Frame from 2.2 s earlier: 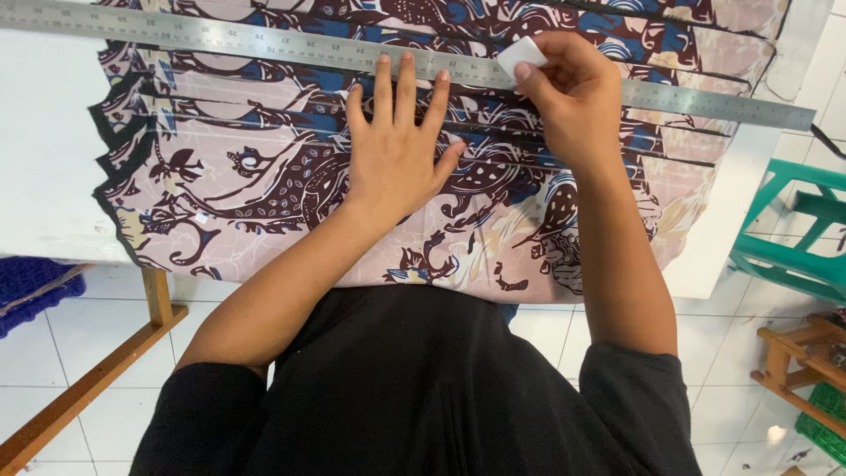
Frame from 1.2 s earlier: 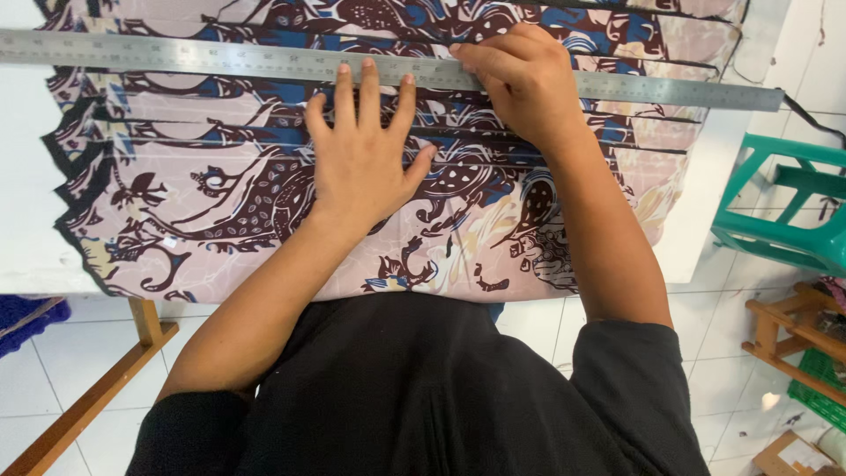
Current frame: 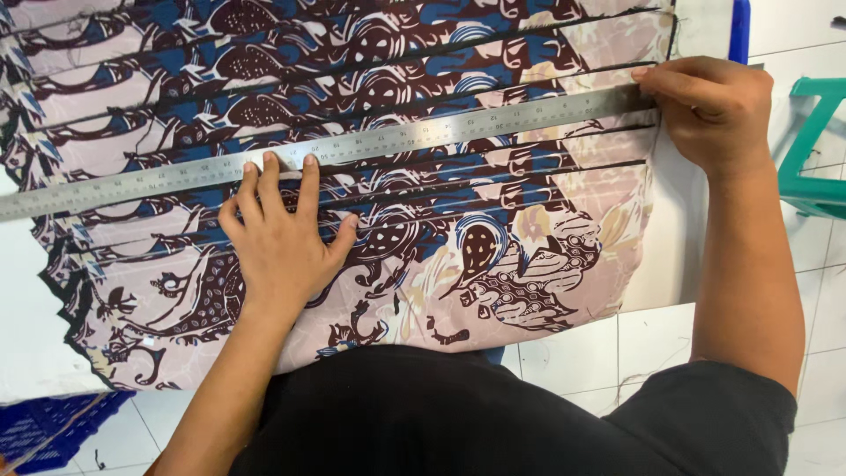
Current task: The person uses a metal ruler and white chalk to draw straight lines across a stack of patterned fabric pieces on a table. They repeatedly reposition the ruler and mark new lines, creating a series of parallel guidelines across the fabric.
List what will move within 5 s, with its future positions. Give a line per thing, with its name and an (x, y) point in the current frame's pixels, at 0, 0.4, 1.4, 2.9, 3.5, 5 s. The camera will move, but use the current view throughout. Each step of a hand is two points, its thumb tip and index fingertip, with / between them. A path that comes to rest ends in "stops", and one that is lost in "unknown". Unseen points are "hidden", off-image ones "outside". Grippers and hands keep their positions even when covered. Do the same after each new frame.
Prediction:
long metal ruler: (297, 156) (282, 160) (230, 157) (239, 142) (240, 148) (263, 101)
white tailor's chalk: (640, 75) (721, 45) (273, 133) hidden (439, 97) (462, 98)
left hand: (348, 213)/(309, 159) (340, 215)/(299, 162) (322, 215)/(247, 151) (310, 210)/(272, 171) (306, 209)/(241, 154) (306, 176)/(242, 115)
right hand: (660, 77)/(644, 79) (709, 68)/(715, 38) (281, 135)/(262, 124) (21, 142)/(48, 131) (426, 91)/(434, 84) (461, 93)/(469, 83)

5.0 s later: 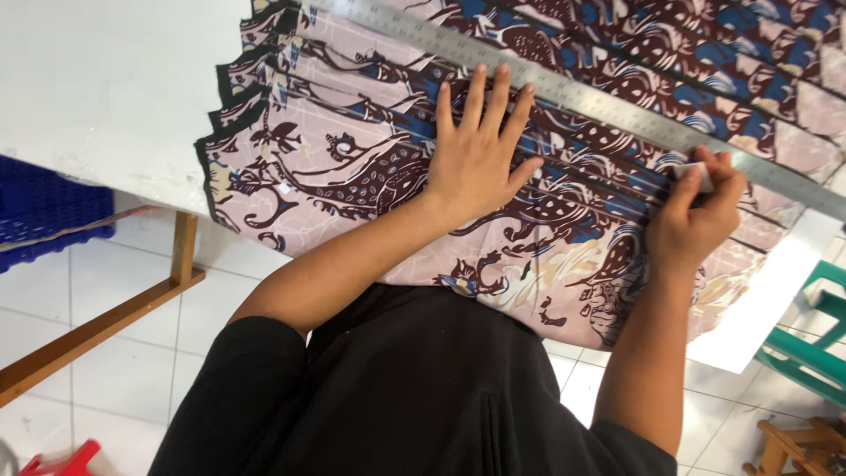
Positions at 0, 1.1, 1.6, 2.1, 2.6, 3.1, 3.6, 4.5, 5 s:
long metal ruler: (531, 81) (553, 98) (563, 101) (572, 103) (571, 102) (549, 87) (502, 70) (548, 79) (553, 79)
white tailor's chalk: (690, 172) (704, 191) (701, 191) (703, 191) (706, 190) (701, 192) (697, 194) (703, 185) (705, 183)
left hand: (538, 160)/(527, 84) (493, 139)/(474, 74) (492, 146)/(474, 76) (493, 145)/(466, 74) (494, 144)/(472, 72) (491, 137)/(473, 60) (482, 136)/(458, 51) (491, 131)/(470, 53) (493, 129)/(470, 54)
right hand: (695, 169)/(703, 164) (708, 182)/(707, 183) (703, 186)/(708, 181) (706, 185)/(710, 181) (709, 185)/(718, 180) (707, 185)/(706, 183) (704, 193)/(701, 191) (709, 177)/(705, 178) (710, 175)/(712, 174)

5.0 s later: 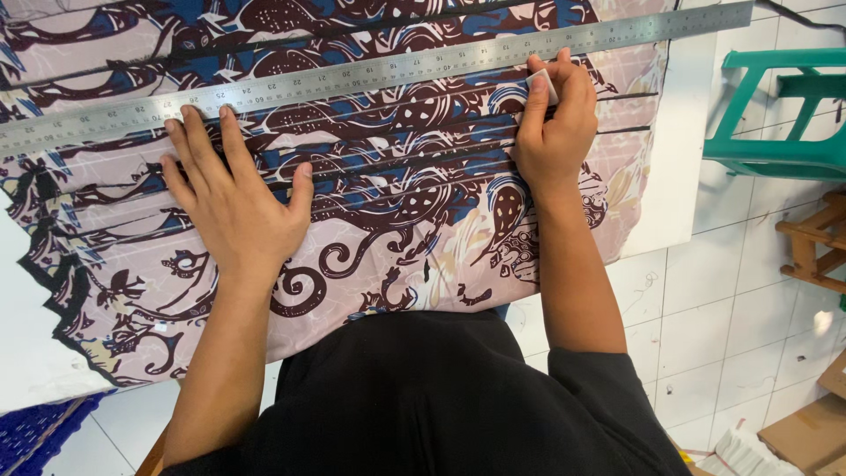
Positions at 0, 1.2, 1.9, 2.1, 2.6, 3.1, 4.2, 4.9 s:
long metal ruler: (317, 82) (267, 99) (240, 100) (241, 98) (238, 95) (236, 95) (253, 94) (288, 100)
white tailor's chalk: (542, 86) (475, 94) (348, 61) (353, 51) (340, 46) (344, 37) (270, 60) (560, 14)
left hand: (303, 162)/(222, 109) (322, 174)/(257, 104) (316, 171)/(251, 103) (316, 169)/(252, 104) (317, 168)/(251, 99) (316, 168)/(250, 101) (320, 167)/(275, 95) (341, 176)/(301, 95)
right hand: (541, 76)/(544, 73) (478, 91)/(480, 77) (349, 63)/(342, 33) (353, 63)/(345, 30) (347, 51)/(333, 39) (333, 45)/(330, 28) (323, 72)/(263, 63) (595, 23)/(568, 21)

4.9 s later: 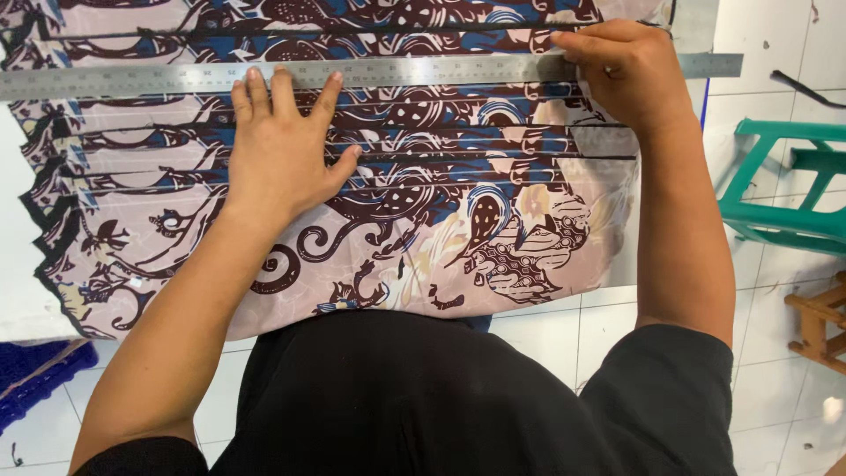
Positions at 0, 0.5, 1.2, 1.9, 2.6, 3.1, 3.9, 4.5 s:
long metal ruler: (324, 74) (334, 79) (313, 74) (296, 67) (282, 74) (288, 73) (313, 78) (324, 72)
white tailor's chalk: (556, 40) (646, 45) (495, 50) (357, 39) (86, 55) (277, 71) (548, 93) (502, 92)
left hand: (356, 150)/(335, 73) (364, 150)/(343, 76) (350, 145)/(297, 67) (343, 144)/(293, 73) (335, 156)/(290, 99) (339, 163)/(311, 117) (348, 148)/(298, 81) (360, 146)/(311, 80)
right hand: (586, 51)/(563, 44) (664, 58)/(651, 47) (513, 63)/(502, 45) (374, 47)/(353, 31) (107, 62)/(73, 45) unknown

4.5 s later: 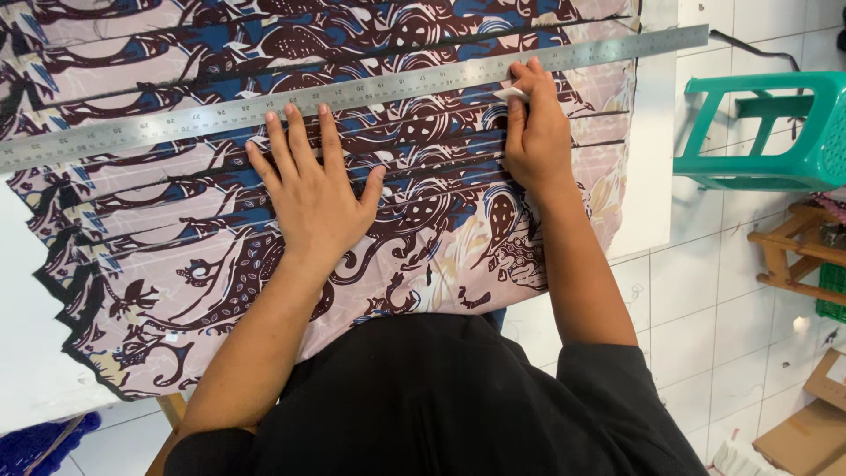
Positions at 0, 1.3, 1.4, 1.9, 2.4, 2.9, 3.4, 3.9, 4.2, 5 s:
long metal ruler: (330, 98) (331, 95) (332, 95) (321, 94) (301, 104) (296, 103) (313, 102) (328, 99) (325, 99) (286, 94)
white tailor's chalk: (510, 94) (516, 90) (516, 90) (516, 91) (516, 98) (513, 95) (516, 98) (520, 94) (515, 92) (373, 63)
left hand: (377, 168)/(319, 108) (379, 159)/(320, 107) (379, 160)/(320, 106) (373, 163)/(311, 105) (366, 169)/(304, 109) (366, 168)/(303, 109) (376, 167)/(318, 108) (386, 164)/(326, 107) (384, 165)/(343, 107) (367, 164)/(321, 97)
right hand: (515, 96)/(515, 77) (519, 90)/(519, 77) (520, 90)/(519, 77) (522, 91)/(518, 71) (521, 97)/(518, 84) (518, 94)/(516, 78) (521, 99)/(519, 77) (524, 94)/(524, 72) (520, 93)/(520, 69) (384, 63)/(376, 50)

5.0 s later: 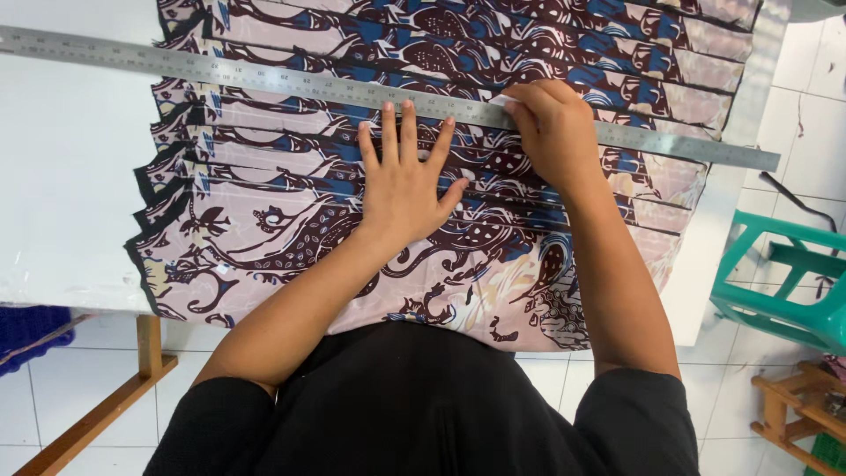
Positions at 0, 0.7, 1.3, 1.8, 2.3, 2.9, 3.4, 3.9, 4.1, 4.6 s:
long metal ruler: (420, 103) (401, 99) (383, 99) (393, 98) (408, 98) (420, 105) (419, 108) (426, 109) (428, 108) (432, 112)
white tailor's chalk: (504, 100) (396, 83) (166, 44) (352, 7) (436, 81) (551, 108) (669, 138) (748, 172) (744, 163) (572, 170)
left hand: (463, 181)/(448, 114) (458, 181)/(436, 119) (431, 183)/(420, 136) (446, 180)/(425, 111) (460, 184)/(441, 117) (463, 186)/(448, 118) stops
right hand: (512, 103)/(510, 91) (403, 86)/(396, 73) (170, 49)/(159, 32) (359, 15)/outside (451, 90)/(435, 70) (568, 121)/(554, 104) (681, 149)/(676, 135) (762, 167)/(768, 153) (738, 169)/(752, 158) (576, 174)/(579, 161)

